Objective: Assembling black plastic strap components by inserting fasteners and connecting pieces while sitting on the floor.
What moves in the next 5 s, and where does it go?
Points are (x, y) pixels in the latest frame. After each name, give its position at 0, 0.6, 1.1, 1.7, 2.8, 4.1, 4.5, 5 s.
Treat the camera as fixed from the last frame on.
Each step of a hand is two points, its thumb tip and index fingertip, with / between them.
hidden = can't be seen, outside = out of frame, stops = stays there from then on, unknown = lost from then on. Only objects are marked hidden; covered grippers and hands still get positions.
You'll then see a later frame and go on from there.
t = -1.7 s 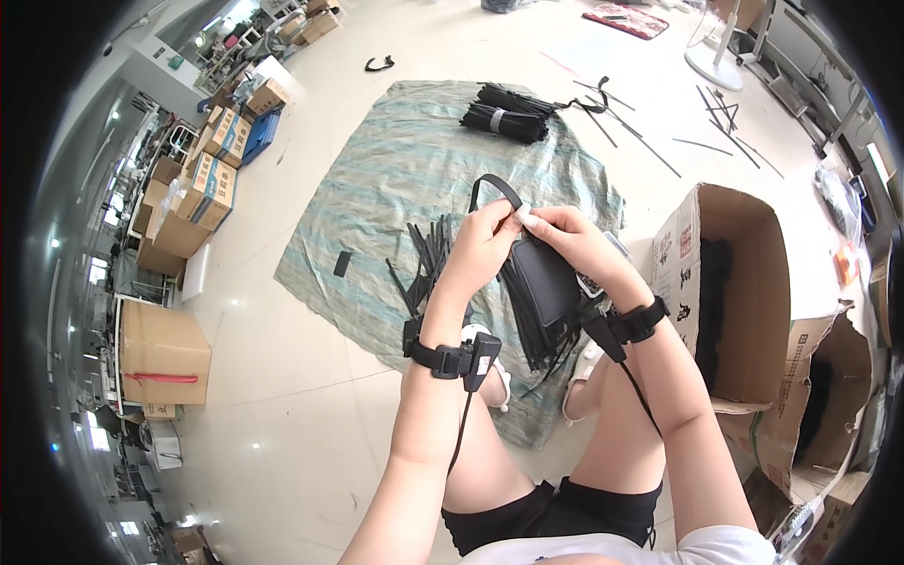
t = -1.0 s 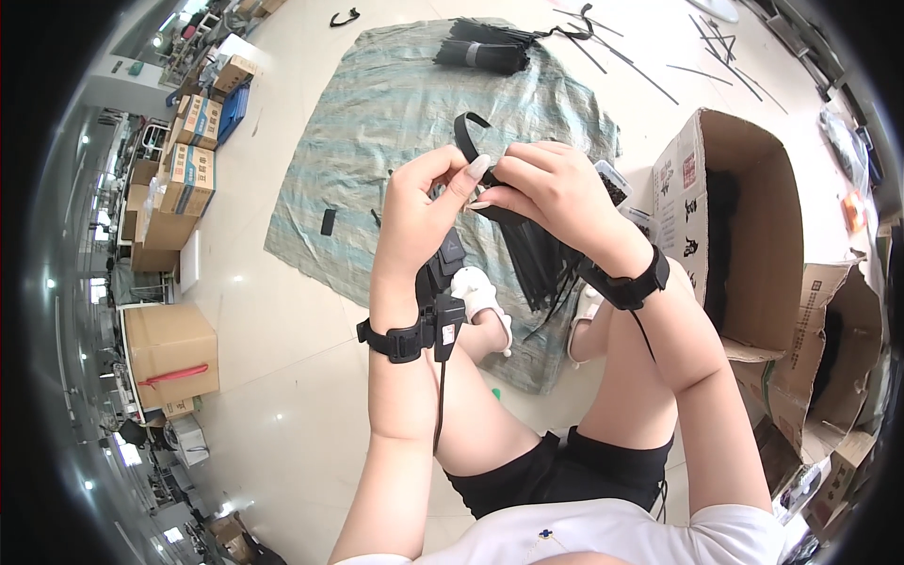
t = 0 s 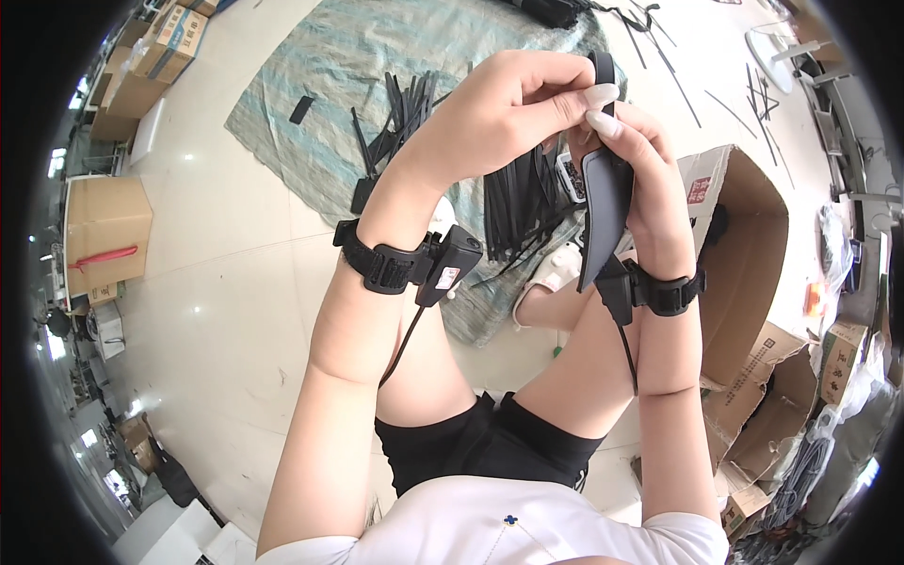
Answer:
thin black strap: (603, 68) (612, 58) (580, 61) (567, 64) (471, 32) outside (515, 49) (527, 43)
flat black tag panel: (605, 209) (614, 202) (596, 207) (581, 180) (568, 121) (568, 121) (582, 169) (589, 165)
left hand: (612, 100)/(585, 127) (622, 92)/(604, 120) (593, 98)/(577, 118) (572, 78)/(561, 105) (569, 57)/(560, 76) (560, 44)/(535, 73) (578, 97)/(557, 116) (590, 93)/(563, 115)
right hand: (599, 115)/(580, 127) (637, 118)/(599, 107) (598, 120)/(577, 125) (586, 101)/(588, 134) (615, 86)/(575, 94) (640, 187)/(642, 182) (583, 239)/(584, 238) (595, 235)/(594, 233)

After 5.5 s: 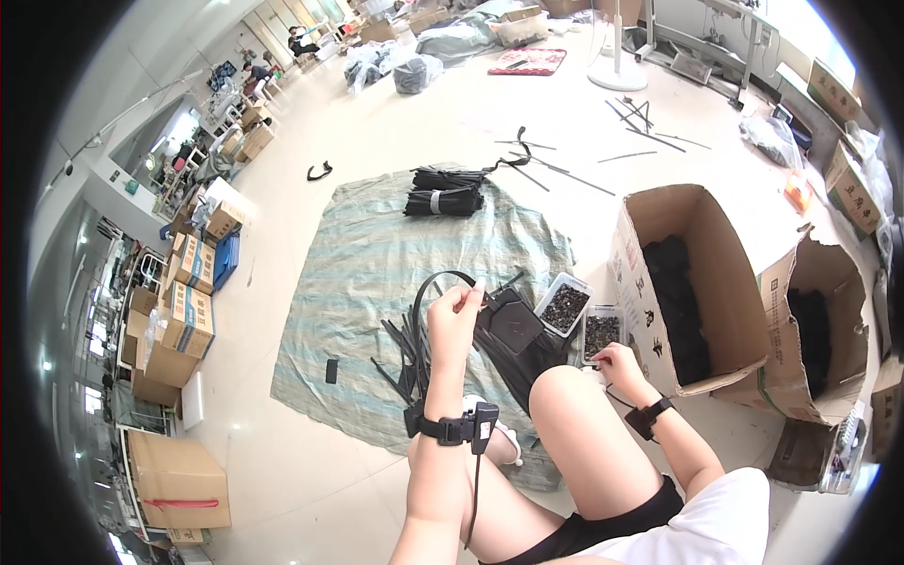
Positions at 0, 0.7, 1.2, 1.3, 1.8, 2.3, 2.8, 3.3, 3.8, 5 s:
thin black strap: (429, 280) (434, 282) (423, 276) (426, 276) (448, 308) (387, 315) (474, 360) (455, 259) (457, 258) (474, 279)
flat black tag panel: (511, 323) (509, 337) (492, 330) (489, 328) (471, 320) (444, 297) (460, 316) (480, 298) (483, 306) (502, 300)
small dark fastener: (595, 366) (509, 418) hidden hidden hidden hidden hidden hidden hidden hidden
left hand: (481, 285)/(481, 302) (489, 288)/(487, 304) (468, 288)/(473, 302) (469, 287)/(474, 298) (452, 279)/(459, 294) (415, 286)/(432, 281) (416, 284)/(434, 283) (463, 273)/(466, 261) (466, 280)/(462, 275) (497, 295)/(492, 291)
right hand: (602, 363)/(596, 359) (531, 413)/(532, 410) (478, 297)/(468, 275) (477, 299)/(468, 276) (475, 297)/(466, 269) (479, 299)/(471, 278) (486, 295)/(478, 292) (491, 277)/(480, 283) (500, 264)/(501, 262) (500, 261)/(498, 248)

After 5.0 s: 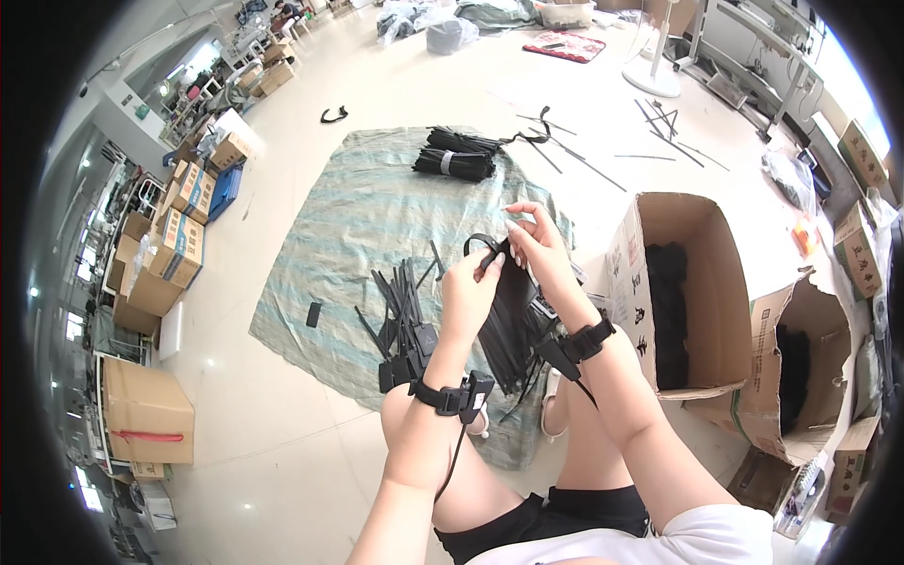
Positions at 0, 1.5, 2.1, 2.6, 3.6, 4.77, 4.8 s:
thin black strap: (480, 239) (474, 232) (464, 225) (474, 229) stops
right hand: (510, 225)/(510, 213) (513, 231)/(500, 202) (504, 244)/(487, 215) (502, 247)/(489, 222) (495, 247)/(484, 224) stops

